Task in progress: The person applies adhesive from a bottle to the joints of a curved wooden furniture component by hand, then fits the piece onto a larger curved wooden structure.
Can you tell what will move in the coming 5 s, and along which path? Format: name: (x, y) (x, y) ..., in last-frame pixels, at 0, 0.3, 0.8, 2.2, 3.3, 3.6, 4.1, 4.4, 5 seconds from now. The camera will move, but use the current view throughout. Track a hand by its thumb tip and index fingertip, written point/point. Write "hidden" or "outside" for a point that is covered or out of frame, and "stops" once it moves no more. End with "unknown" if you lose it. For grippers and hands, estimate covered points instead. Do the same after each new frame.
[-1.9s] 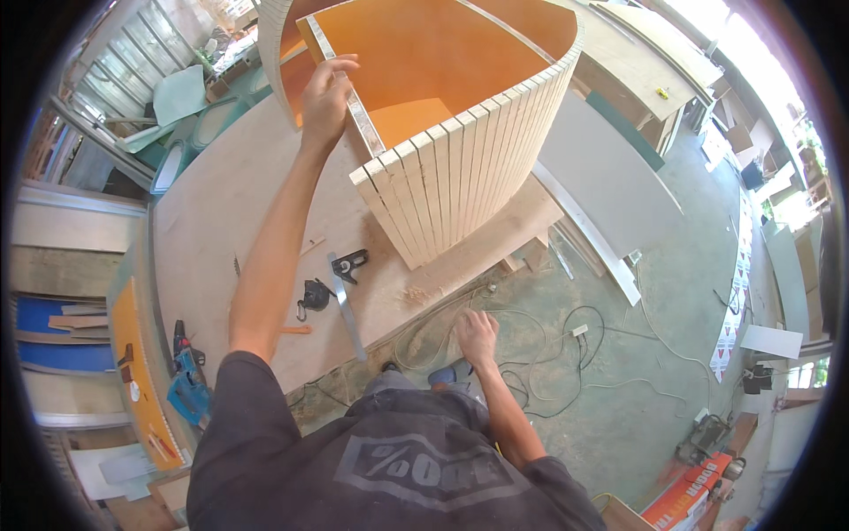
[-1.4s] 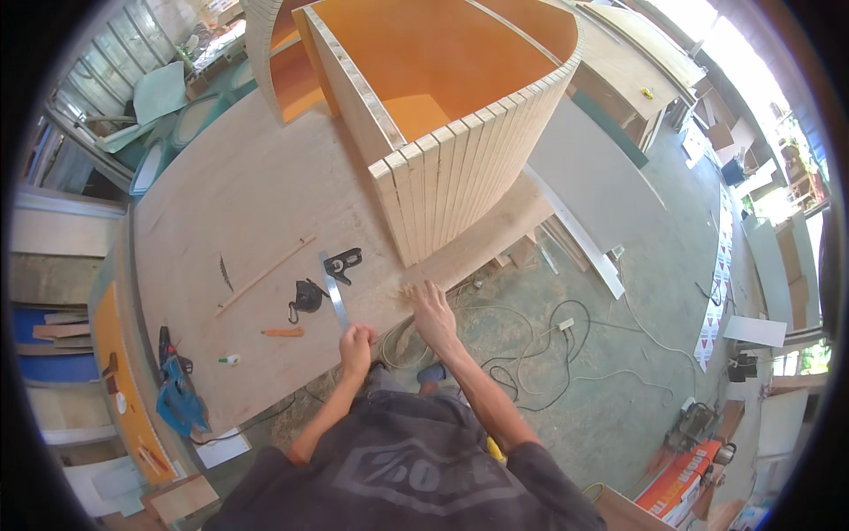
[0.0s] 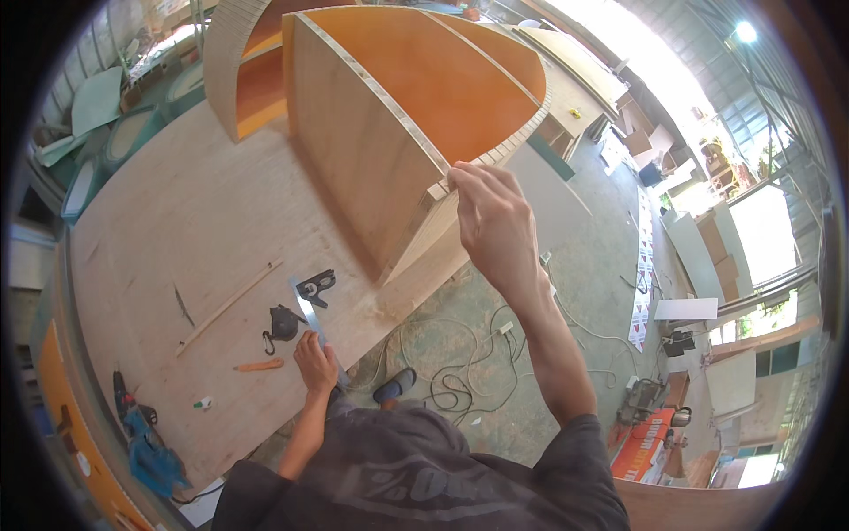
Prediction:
left hand: (327, 347)/(316, 334) (329, 345)/(316, 333) (327, 346)/(316, 334) (325, 347)/(313, 335) (330, 346)/(314, 332) (327, 354)/(312, 345) (216, 409)/(206, 412) (248, 404)/(244, 405) (342, 494)/(345, 499)
right hand: (462, 198)/(453, 169) (477, 216)/(462, 176) (474, 224)/(446, 185) (421, 240)/(463, 189) (395, 354)/(402, 359) (451, 415)/(466, 414) (400, 384)/(406, 386) (399, 396)/(409, 390) (397, 373)/(396, 371)

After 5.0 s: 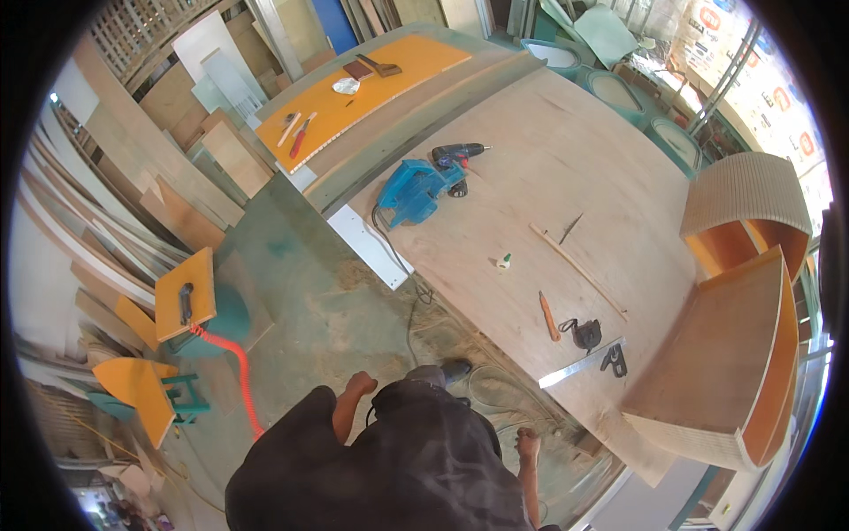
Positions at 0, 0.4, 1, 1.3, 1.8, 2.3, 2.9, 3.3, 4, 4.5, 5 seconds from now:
left hand: (379, 380)/(369, 381) (397, 365)/(392, 366) (436, 342)/(431, 341) (451, 344)/(445, 344) (441, 350)/(433, 349) (440, 346)/(434, 343) (473, 349)/(470, 349) (472, 354)/(467, 352) (442, 351)/(435, 346) (454, 358)/(447, 353) (408, 365)/(403, 362)
right hand: (519, 432)/(519, 430) (474, 457)/(477, 459) (457, 470)/(458, 470) (439, 471)/(443, 470) (466, 462)/(464, 466) (592, 479)/(579, 472) unknown

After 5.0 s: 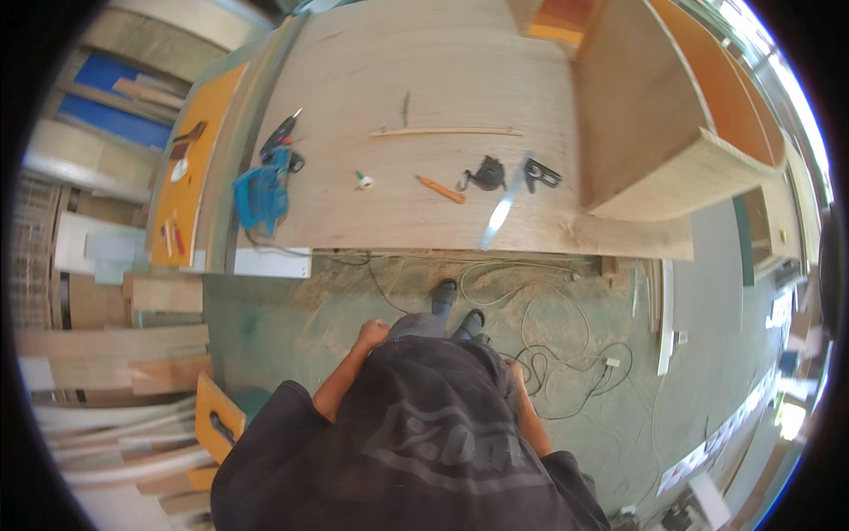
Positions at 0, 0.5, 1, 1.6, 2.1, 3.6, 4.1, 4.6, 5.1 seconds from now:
small white glue bottle: (366, 183) (366, 183) (520, 258) (613, 285) (666, 297) (696, 235) (734, 180) (739, 179) (743, 160)
green glue bottle cap: (359, 175) (423, 200) (507, 237) (611, 274) (668, 281) (613, 207) (573, 266) (580, 263) (573, 266)
left hand: (388, 327)/(384, 327) (359, 182)/(347, 165) (509, 238)/(506, 238) (604, 264)/(582, 277) (618, 245)/(617, 223) (619, 187)/(605, 229) (566, 250)/(555, 279) (570, 247)/(560, 277) (564, 250)/(552, 280)
right hand: (495, 360)/(497, 363) (513, 311)/(515, 313) (527, 261)/(515, 258) (601, 287)/(600, 276) (646, 294)/(645, 287) (680, 237)/(680, 226) (724, 178)/(721, 173) (728, 175)/(725, 170) (737, 157)/(730, 153)

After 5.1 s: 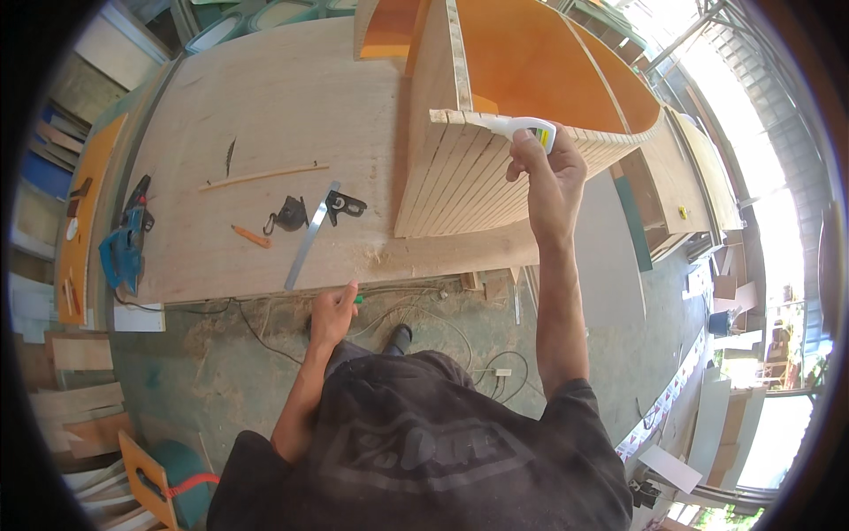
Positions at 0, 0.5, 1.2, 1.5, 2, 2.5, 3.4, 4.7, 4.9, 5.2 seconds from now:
small white glue bottle: (525, 130) (525, 129) (524, 126) (529, 139) (513, 156) (505, 159) (491, 177) (491, 197) (478, 208) (473, 209)
right hand: (521, 131)/(517, 129) (518, 126)/(517, 128) (517, 122)/(518, 125) (522, 136)/(522, 136) (503, 159)/(510, 154) (493, 164)/(501, 158) (482, 180)/(492, 178) (485, 201)/(496, 184) (468, 216)/(481, 193) (456, 218)/(477, 197)

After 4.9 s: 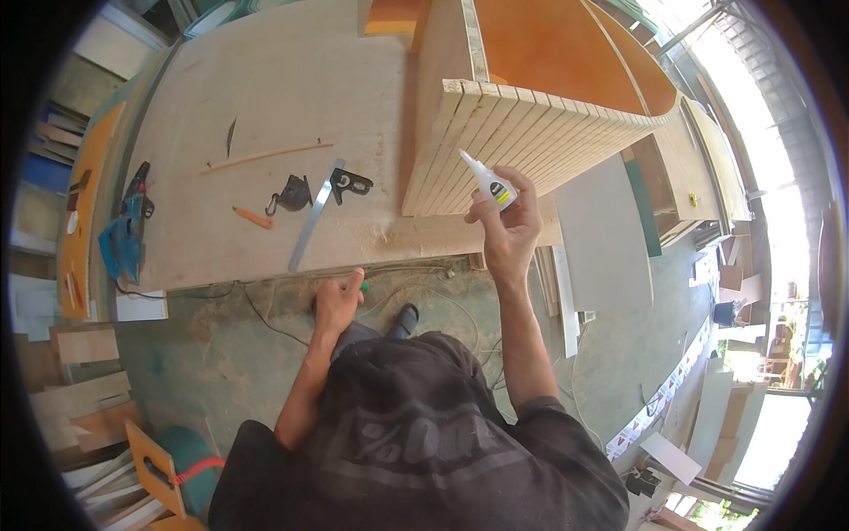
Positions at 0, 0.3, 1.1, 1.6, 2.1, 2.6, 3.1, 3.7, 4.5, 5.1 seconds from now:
small white glue bottle: (492, 186) (487, 187) (478, 173) (489, 169) (476, 187) (469, 185) (474, 184) (464, 192) (472, 188) (461, 204)
green glue bottle cap: (365, 287) (365, 287) (361, 286) (362, 288) (362, 292) (362, 296) (365, 300) (360, 305) (361, 305) (353, 318)
left hand: (360, 271)/(357, 300) (360, 271)/(357, 301) (357, 270)/(353, 301) (357, 272)/(353, 303) (358, 275)/(354, 306) (357, 280)/(355, 309) (360, 284)/(358, 312) (354, 288)/(354, 315) (355, 291)/(356, 319) (346, 302)/(347, 331)
right hand: (481, 195)/(495, 170) (469, 197)/(491, 174) (463, 180)/(478, 161) (469, 176)/(488, 159) (466, 194)/(478, 177) (464, 195)/(471, 175) (469, 194)/(475, 174) (457, 199)/(465, 184) (464, 196)/(472, 180) (453, 207)/(460, 194)

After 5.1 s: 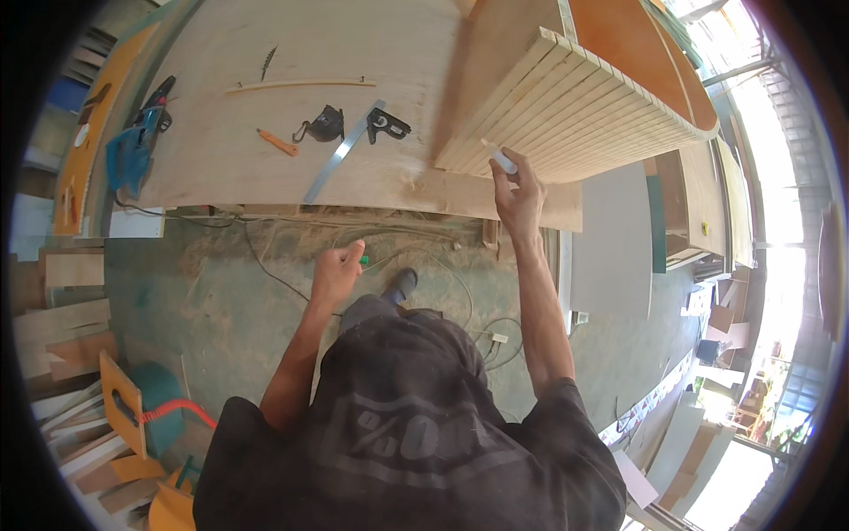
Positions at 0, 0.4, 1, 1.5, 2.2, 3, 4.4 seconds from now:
small white glue bottle: (504, 162) (498, 157) (506, 159) (504, 164) (485, 174) (490, 164) (468, 181)
green glue bottle cap: (365, 260) (351, 286) (354, 280) (358, 278) (357, 283) (355, 284) (342, 288)
left hand: (362, 242)/(355, 274) (349, 268)/(343, 298) (350, 264)/(346, 293) (355, 262)/(349, 292) (353, 266)/(350, 296) (350, 267)/(347, 296) (339, 272)/(335, 301)
right hand: (496, 163)/(505, 152) (492, 162)/(498, 148) (496, 163)/(505, 150) (495, 168)/(504, 159) (476, 176)/(486, 168) (484, 165)/(490, 160) (464, 178)/(463, 185)

